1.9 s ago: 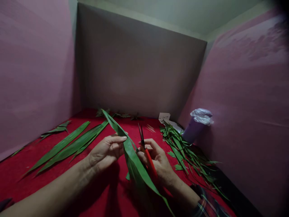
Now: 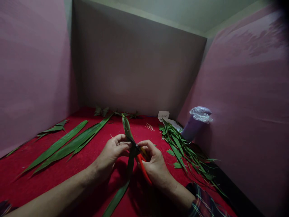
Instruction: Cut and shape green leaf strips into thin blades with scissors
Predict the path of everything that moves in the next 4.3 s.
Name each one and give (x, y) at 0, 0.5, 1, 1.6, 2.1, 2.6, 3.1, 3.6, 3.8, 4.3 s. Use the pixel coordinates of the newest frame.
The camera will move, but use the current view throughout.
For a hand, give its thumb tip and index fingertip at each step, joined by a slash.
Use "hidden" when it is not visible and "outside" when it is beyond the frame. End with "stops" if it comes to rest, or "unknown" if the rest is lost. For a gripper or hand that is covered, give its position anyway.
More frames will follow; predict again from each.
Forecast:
red and yellow handled scissors: (139, 151) (144, 148) (136, 154) (137, 153) (142, 153) (144, 151) (142, 157) stops
long green leaf: (133, 154) (135, 154) (128, 156) (128, 143) (135, 153) (135, 158) (133, 159) stops
left hand: (134, 145)/(133, 142) (133, 146)/(133, 140) (131, 147)/(129, 144) (127, 139)/(128, 139) (131, 141)/(130, 142) (127, 137)/(126, 139) (124, 135)/(123, 136) (126, 136)/(124, 137) (127, 137)/(125, 138) (128, 138)/(125, 136)
right hand: (135, 158)/(137, 149) (136, 155)/(141, 145) (138, 164)/(134, 152) (139, 163)/(136, 151) (140, 160)/(141, 148) (136, 156)/(141, 147) (134, 166)/(141, 160) (136, 161)/(141, 159) (135, 161)/(140, 158) (133, 162)/(141, 157)

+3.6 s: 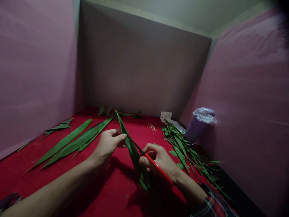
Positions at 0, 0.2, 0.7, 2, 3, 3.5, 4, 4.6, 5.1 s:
red and yellow handled scissors: (145, 155) (145, 154) (144, 155) (142, 157) (146, 150) (143, 151) (143, 152) (148, 148) (147, 128)
long green leaf: (136, 158) (135, 158) (135, 157) (135, 158) (137, 148) (132, 136) (130, 137) (134, 143) (131, 123)
left hand: (130, 135)/(127, 136) (131, 136)/(128, 137) (131, 137)/(128, 135) (127, 136)/(125, 134) (131, 134)/(130, 129) (125, 127)/(123, 122) (124, 126)/(123, 125) (123, 124)/(123, 123) (108, 112)/(118, 112)
right hand: (139, 160)/(144, 158) (139, 160)/(143, 157) (136, 161)/(144, 156) (136, 165)/(143, 159) (143, 158)/(144, 148) (150, 154)/(144, 148) (148, 159)/(142, 148) (146, 154)/(145, 145) (153, 133)/(145, 127)

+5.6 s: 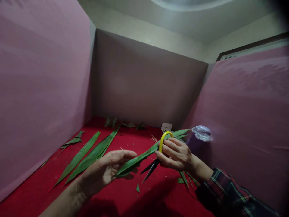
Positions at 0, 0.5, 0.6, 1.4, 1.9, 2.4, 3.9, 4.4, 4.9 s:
red and yellow handled scissors: (158, 159) (145, 144) (151, 145) (155, 154) (153, 159) stops
long green leaf: (147, 154) (135, 142) (132, 149) (148, 154) (145, 156) (146, 155) (146, 155) (146, 155) (145, 152)
left hand: (125, 154)/(136, 156) (132, 159)/(130, 159) (133, 159)/(132, 158) (149, 160)/(147, 160) (147, 165)/(144, 161) (146, 164)/(143, 161) (148, 164)/(144, 159) (149, 166)/(148, 161) (148, 164)/(148, 162)
right hand: (159, 155)/(156, 155) (147, 144)/(145, 140) (150, 148)/(150, 142) (150, 160)/(153, 154) (147, 164)/(151, 156) (148, 161)/(152, 155) (150, 163)/(153, 156) stops

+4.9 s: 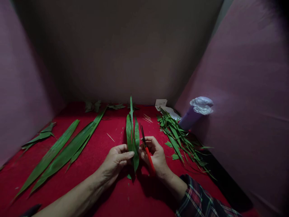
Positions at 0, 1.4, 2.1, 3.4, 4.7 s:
red and yellow handled scissors: (145, 145) (138, 151) (138, 151) stops
long green leaf: (133, 139) (103, 119) (100, 114) (108, 119) (105, 121)
left hand: (137, 153)/(137, 150) (123, 138)/(121, 132) (125, 140)/(122, 136) (125, 144)/(121, 136) (125, 141)/(122, 136)
right hand: (140, 150)/(142, 142) (131, 167)/(138, 150) (131, 169)/(139, 153) (130, 168)/(138, 154) (132, 164)/(139, 158)

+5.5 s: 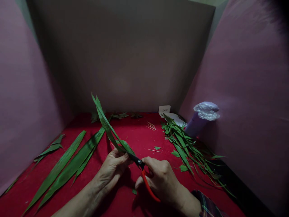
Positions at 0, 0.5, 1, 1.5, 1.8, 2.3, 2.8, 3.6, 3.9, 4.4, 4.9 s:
left hand: (130, 154)/(128, 148) (131, 155)/(128, 149) (133, 157)/(131, 151) (130, 153)/(129, 147) (124, 147)/(125, 145) (124, 147)/(123, 143) (125, 147)/(125, 145) (125, 148)/(125, 146) (126, 148)/(125, 145) (128, 151)/(126, 148) (128, 151)/(126, 149)
right hand: (134, 184)/(143, 169) (134, 185)/(142, 167) (134, 183)/(143, 169) (140, 172)/(143, 170) (140, 173)/(144, 172) (137, 176)/(142, 169) (135, 184)/(141, 166) (139, 173)/(143, 168) (138, 175)/(143, 170) (135, 180)/(142, 168) (135, 180)/(141, 168)

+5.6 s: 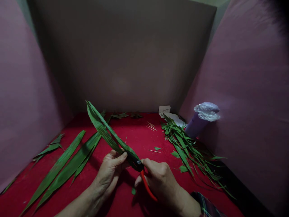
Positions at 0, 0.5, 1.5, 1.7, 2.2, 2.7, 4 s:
long green leaf: (109, 134) (114, 138) (109, 138) (109, 138) (109, 138) (111, 138) (114, 140)
left hand: (129, 153)/(128, 150) (122, 145)/(122, 148) (126, 148)/(123, 148) (125, 148)/(123, 148) (125, 148)/(124, 148) (127, 151)/(126, 150) (124, 148)/(122, 148)
right hand: (136, 174)/(143, 172) (140, 171)/(142, 170) (133, 182)/(144, 172) (134, 180)/(143, 172) (133, 185)/(143, 171) (135, 176)/(142, 171) (138, 174)/(143, 172)

